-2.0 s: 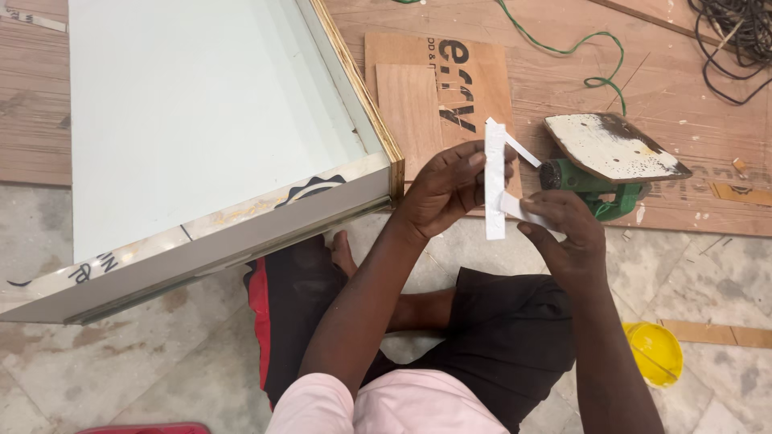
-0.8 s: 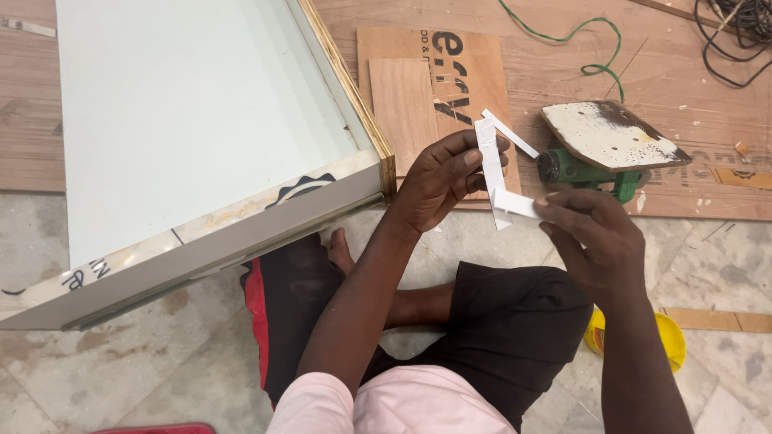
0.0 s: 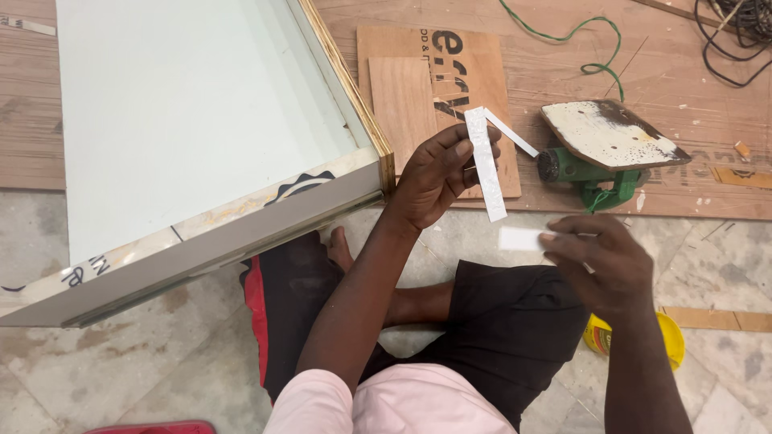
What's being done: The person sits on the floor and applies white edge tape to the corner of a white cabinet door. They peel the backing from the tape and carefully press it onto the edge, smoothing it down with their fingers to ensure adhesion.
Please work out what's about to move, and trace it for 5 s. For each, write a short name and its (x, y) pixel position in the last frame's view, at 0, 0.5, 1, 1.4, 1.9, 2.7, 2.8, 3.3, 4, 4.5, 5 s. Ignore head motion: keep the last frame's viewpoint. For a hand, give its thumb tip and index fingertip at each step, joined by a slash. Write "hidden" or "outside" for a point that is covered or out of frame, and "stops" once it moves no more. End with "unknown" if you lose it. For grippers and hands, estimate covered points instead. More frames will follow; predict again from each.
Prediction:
edge tape strip with white back and dark glossy face: (485, 164) (493, 165) (495, 140) (507, 140) (509, 138) (492, 138) (488, 141) (470, 146) (464, 177) (463, 181) (480, 167)
long white glue spreader strip: (533, 241) (547, 206) (545, 210) (518, 194) (519, 197) (575, 207) (578, 211) (680, 317) hidden hidden hidden
left hand: (465, 144)/(486, 129) (474, 154)/(491, 133) (476, 146)/(488, 121) (490, 155)/(495, 126) (490, 154)/(492, 124) (476, 145)/(478, 120) (472, 146)/(476, 124) (453, 146)/(458, 126) (459, 172)/(453, 165) (456, 178)/(454, 168) (466, 165)/(468, 146)
right hand: (547, 253)/(546, 238) (554, 227)/(560, 205) (531, 227)/(515, 204) (509, 202)/(489, 195) (508, 205)/(495, 194) (580, 209)/(558, 191) (586, 215)/(560, 196) (670, 332)/(683, 323) (614, 358)/(611, 362) (592, 349)/(592, 353) (614, 273)/(621, 278)

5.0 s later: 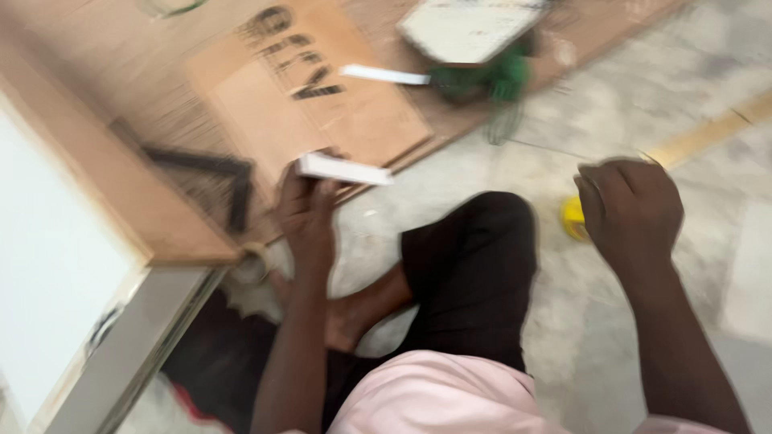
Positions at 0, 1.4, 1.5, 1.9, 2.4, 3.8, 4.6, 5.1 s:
edge tape strip with white back and dark glossy face: (345, 170) (245, 189) (244, 188) (249, 181) (249, 181) (306, 189) (225, 222) (212, 234)
white laminated plywood cabinet drawer: (78, 253) (78, 253) (78, 253) (78, 253) (78, 253) (78, 253) (54, 318) (27, 359)
left hand: (328, 180)/(321, 157) (250, 207)/(208, 202) (248, 206)/(209, 201) (251, 199)/(211, 193) (260, 201)/(199, 185) (193, 264)/(139, 243) (184, 254)/(152, 242) (179, 245)/(153, 241)
right hand: (573, 180)/(582, 183) (276, 211)/(292, 212) (274, 207)/(294, 212) (279, 196)/(299, 200) (277, 196)/(300, 203) (308, 225)/(324, 209) (232, 251)/(247, 240) (239, 244)/(249, 234)

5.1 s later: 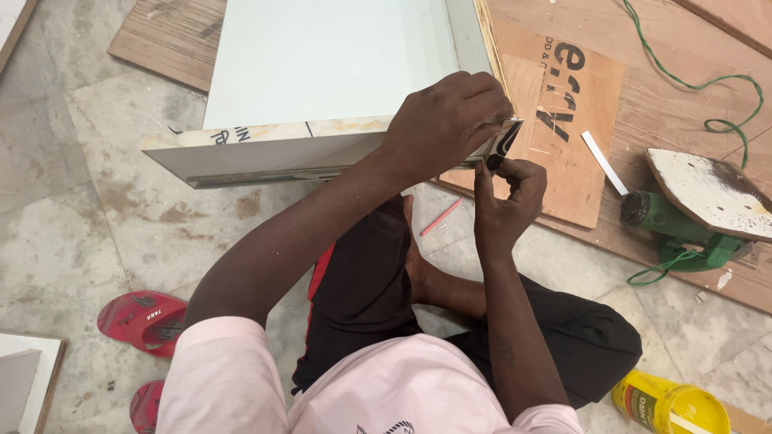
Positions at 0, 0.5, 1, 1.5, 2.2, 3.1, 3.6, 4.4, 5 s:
left hand: (505, 130)/(499, 111) (507, 127)/(498, 115) (508, 129)/(498, 119) (509, 129)/(500, 116) (510, 125)/(497, 116) (510, 127)/(495, 118) (508, 127)/(496, 117) (507, 127)/(499, 112) (501, 154)/(517, 66)

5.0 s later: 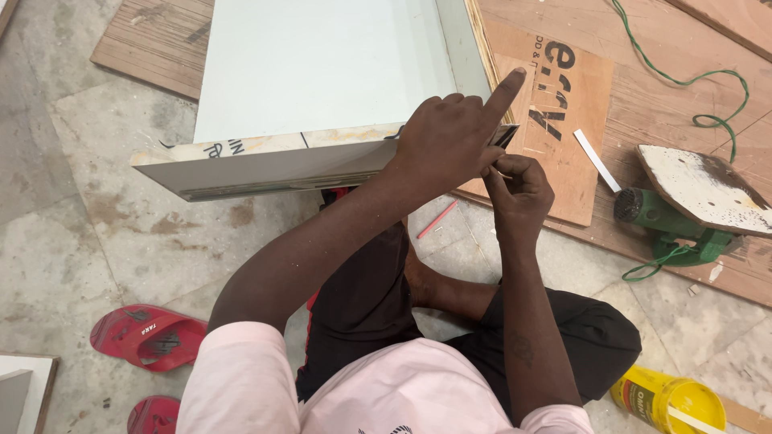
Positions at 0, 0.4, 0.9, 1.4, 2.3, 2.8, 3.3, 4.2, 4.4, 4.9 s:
left hand: (497, 157)/(512, 69) (500, 154)/(516, 73) (498, 151)/(520, 75) (502, 158)/(517, 76) (500, 158)/(514, 76) (498, 158)/(517, 74) (498, 157)/(517, 74) (494, 163)/(513, 78) (496, 151)/(509, 71) (501, 145)/(504, 91)
right hand: (487, 168)/(496, 167) (486, 169)/(497, 164) (481, 174)/(493, 165) (483, 168)/(499, 156) (478, 177)/(498, 161) (486, 161)/(508, 143) (483, 162)/(505, 145) stops

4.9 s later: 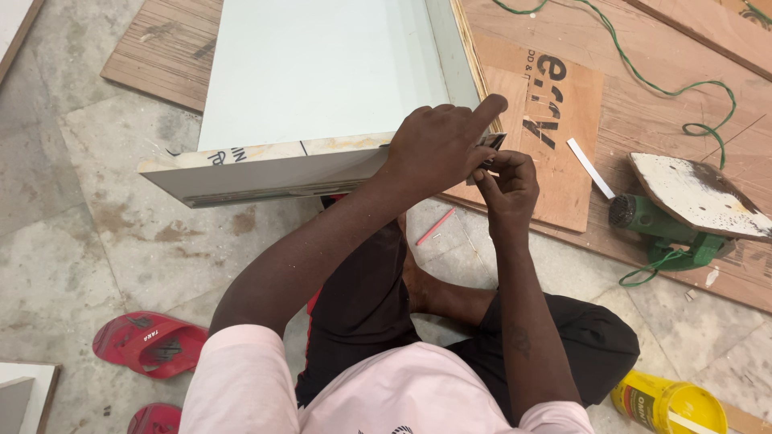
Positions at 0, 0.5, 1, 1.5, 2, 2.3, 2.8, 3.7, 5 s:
left hand: (491, 153)/(492, 102) (491, 144)/(492, 113) (493, 141)/(490, 118) (494, 147)/(488, 113) (495, 145)/(484, 117) (494, 145)/(489, 109) (493, 147)/(487, 92) stops
right hand: (476, 170)/(492, 156) (477, 170)/(494, 157) (476, 169)/(493, 156) (477, 169)/(494, 154) (477, 167)/(494, 152) (477, 167)/(495, 151) (508, 158)/(519, 123) (527, 147)/(509, 128) (519, 148)/(497, 125)

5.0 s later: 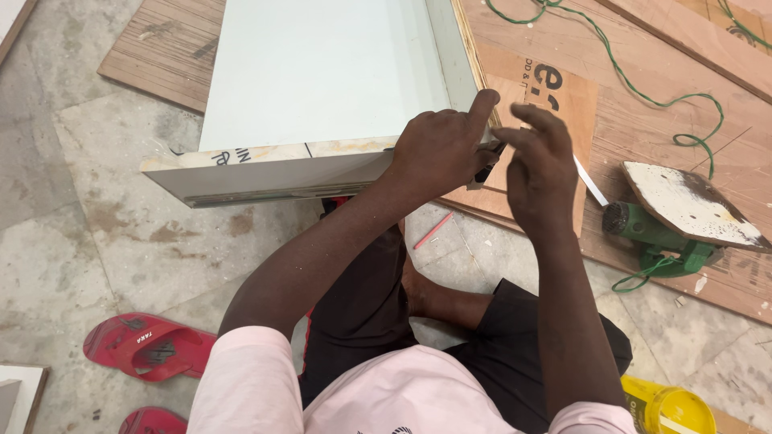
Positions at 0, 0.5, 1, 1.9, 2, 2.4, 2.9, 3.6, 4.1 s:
right hand: (524, 155)/(503, 132) (484, 189)/(512, 157) (466, 189)/(486, 158) (466, 191)/(488, 160) (465, 191)/(487, 161) (466, 191)/(486, 161) (483, 177)/(495, 159) (475, 170)/(493, 156) (477, 186)/(486, 179)

